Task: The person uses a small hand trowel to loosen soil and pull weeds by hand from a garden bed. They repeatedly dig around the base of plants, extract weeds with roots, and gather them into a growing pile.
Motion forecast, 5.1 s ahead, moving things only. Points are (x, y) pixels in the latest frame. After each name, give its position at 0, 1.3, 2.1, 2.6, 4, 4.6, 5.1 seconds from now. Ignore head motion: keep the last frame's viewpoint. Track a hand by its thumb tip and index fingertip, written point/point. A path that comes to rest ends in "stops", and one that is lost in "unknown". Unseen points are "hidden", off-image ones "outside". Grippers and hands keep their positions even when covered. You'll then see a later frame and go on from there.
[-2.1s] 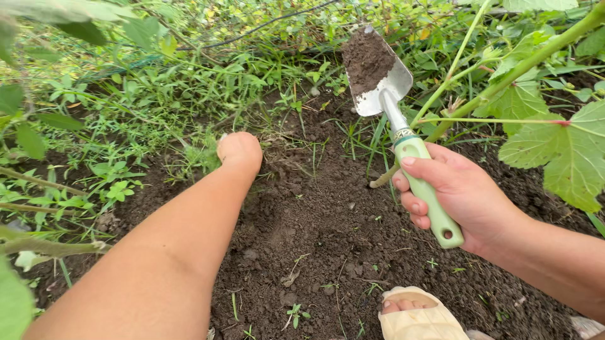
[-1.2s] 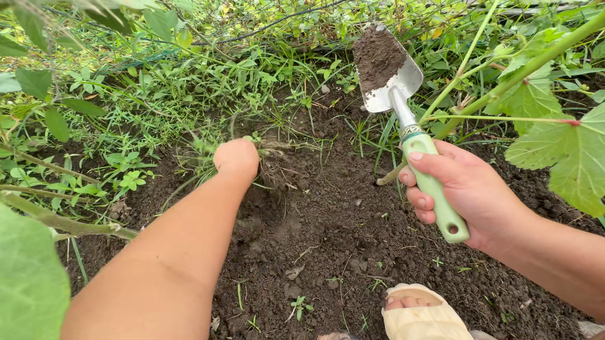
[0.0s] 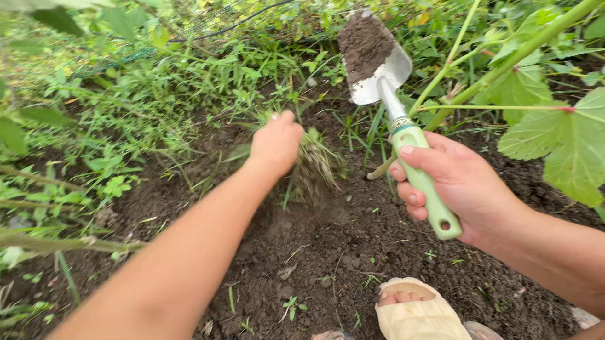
hand trowel with pale green handle: (399, 115) (399, 112) (393, 114) (387, 119) (381, 111) (377, 114) (389, 109)
large bunch of weeds and grass: (307, 156) (206, 134) (197, 131) (258, 164) (180, 148) (254, 150) (254, 133)
left hand: (288, 142)/(290, 139) (201, 137)/(200, 139) (175, 128)/(174, 130) (235, 174)/(232, 168) (155, 150)/(150, 150) (236, 146)/(235, 141) (229, 132)/(225, 139)
right hand: (403, 149)/(398, 150) (405, 143)/(402, 149) (400, 148)/(399, 152) (393, 148)/(388, 146) (387, 146)/(386, 150) (382, 148)/(380, 150) (393, 142)/(392, 148)

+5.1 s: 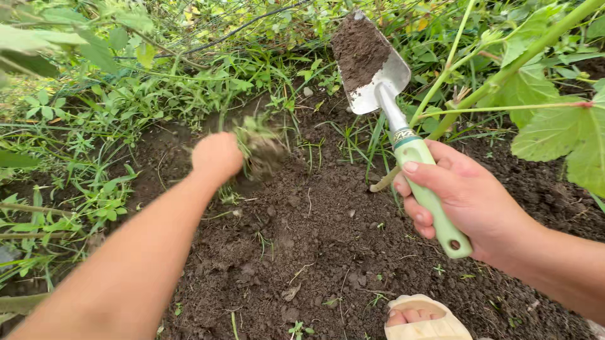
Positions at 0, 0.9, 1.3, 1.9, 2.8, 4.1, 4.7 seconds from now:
hand trowel with pale green handle: (400, 128) (399, 128) (399, 126) (406, 125) (334, 174) (321, 275) (307, 210)
large bunch of weeds and grass: (255, 146) (227, 116) (314, 136) (309, 128) (220, 337) outside outside
left hand: (229, 147)/(225, 153) (214, 130)/(211, 133) (297, 125)/(300, 117) (285, 124)/(284, 124) outside outside outside
right hand: (406, 164)/(404, 168) (407, 164)/(402, 163) (404, 163)/(402, 165) (412, 161)/(409, 166) (354, 189)/(351, 189) (355, 268)/(309, 267) (357, 210)/(317, 193)

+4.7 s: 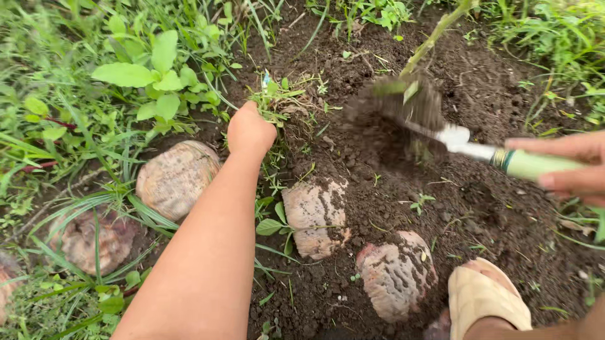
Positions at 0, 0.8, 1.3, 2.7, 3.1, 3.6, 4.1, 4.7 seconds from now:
hand trowel with pale green handle: (494, 156) (353, 183) (327, 144) (512, 187) (424, 182) (456, 113) (500, 91) (470, 75)
large bunch of weeds and grass: (282, 104) (286, 120) (289, 121) (288, 118) (290, 122) (284, 118) (284, 112) (330, 142)
left hand: (263, 127)/(258, 118) (264, 137)/(260, 137) (263, 134)/(261, 134) (265, 133)/(258, 134) (270, 138)/(262, 134) (269, 136)/(261, 130) (268, 133)/(254, 126) (314, 166)/(306, 156)
right hand: (544, 188)/(518, 154) (368, 218)/(374, 195) (326, 167)/(331, 153) (545, 252)/(548, 220) (408, 210)/(412, 211) (468, 144)/(471, 138) (531, 102)/(521, 94) (494, 55)/(473, 65)

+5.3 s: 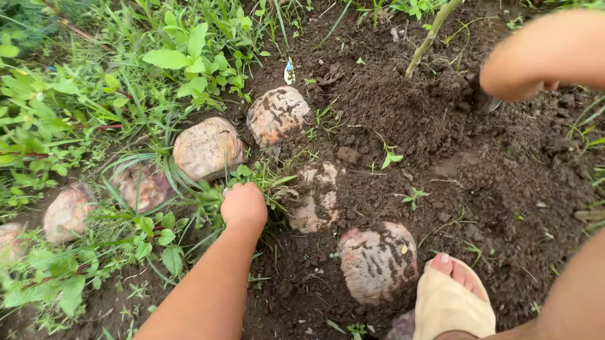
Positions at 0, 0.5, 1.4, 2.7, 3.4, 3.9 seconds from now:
hand trowel with pale green handle: (492, 102) (379, 131) (330, 172) (342, 151) stops
large bunch of weeds and grass: (266, 188) (273, 185) (266, 216) (262, 187) (245, 197) (247, 171)
left hand: (251, 197)/(249, 194) (258, 198)/(250, 189) (241, 218)/(236, 212) (240, 182)/(239, 181) (215, 193)/(215, 198) (226, 183)/(224, 171)
right hand: (534, 76)/(518, 82) (446, 132)/(410, 131) (365, 199)/(379, 195) (371, 184)/(383, 181) (371, 185)/(385, 183) (368, 183)/(380, 182)

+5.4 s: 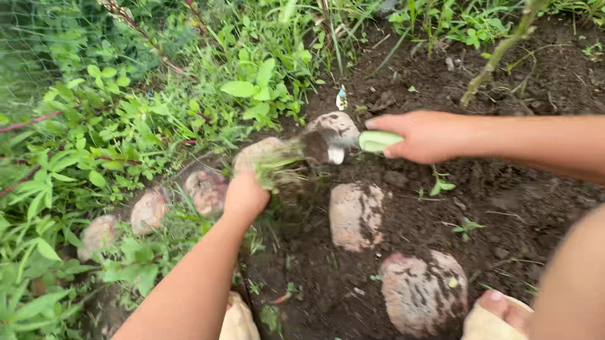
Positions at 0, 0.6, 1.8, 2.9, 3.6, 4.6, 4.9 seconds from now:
hand trowel with pale green handle: (355, 141) (405, 115) (577, 119) outside (576, 88) (571, 76) (555, 79)
large bunch of weeds and grass: (284, 175) (343, 143) (394, 109) (479, 229) stops
left hand: (263, 183)/(258, 184) (322, 139)/(315, 135) (390, 108)/(391, 109) (443, 166)/(456, 167) (438, 91)/(444, 88) (472, 55)/(481, 54) (478, 50)/(480, 53)
right hand: (387, 154)/(371, 126) (430, 122)/(433, 131) outside outside outside (591, 70)/outside (578, 74)/(595, 72)

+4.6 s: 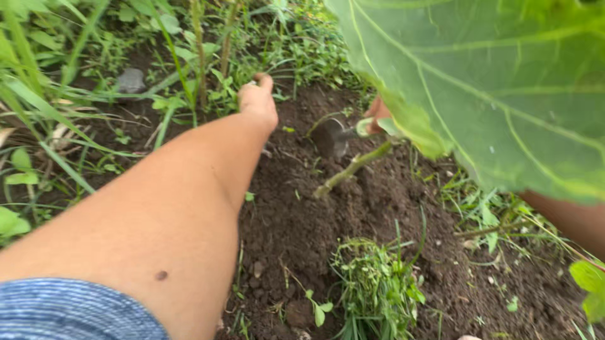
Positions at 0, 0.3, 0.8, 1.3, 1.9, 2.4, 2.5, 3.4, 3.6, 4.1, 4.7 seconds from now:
hand trowel with pale green handle: (351, 133) (346, 139) (343, 148) (346, 147) (350, 147) (351, 147) (352, 148) (346, 148) stops
small handful of weeds with roots: hidden hidden hidden (258, 156) (267, 148) (271, 94) (271, 88) (263, 130) (268, 125) (260, 163) (229, 139)
left hand: (252, 115)/(257, 111) (257, 111)/(257, 112) (263, 131)/(265, 126) (234, 152)/(238, 141) (259, 155)/(255, 148) (255, 100)/(253, 97) (256, 100)/(253, 97) (234, 112)/(253, 95) (237, 109)/(243, 97) (220, 151)/(221, 147) (197, 151)/(194, 147)
right hand: (364, 129)/(366, 125) (363, 136)/(365, 129) (364, 155)/(387, 150) (364, 154)/(387, 152) (365, 156)/(367, 155) (367, 157)/(366, 149) (366, 160)/(365, 148) (363, 152)/(363, 150) (361, 155)/(364, 155) (359, 152)/(357, 148) (361, 152)/(364, 149)

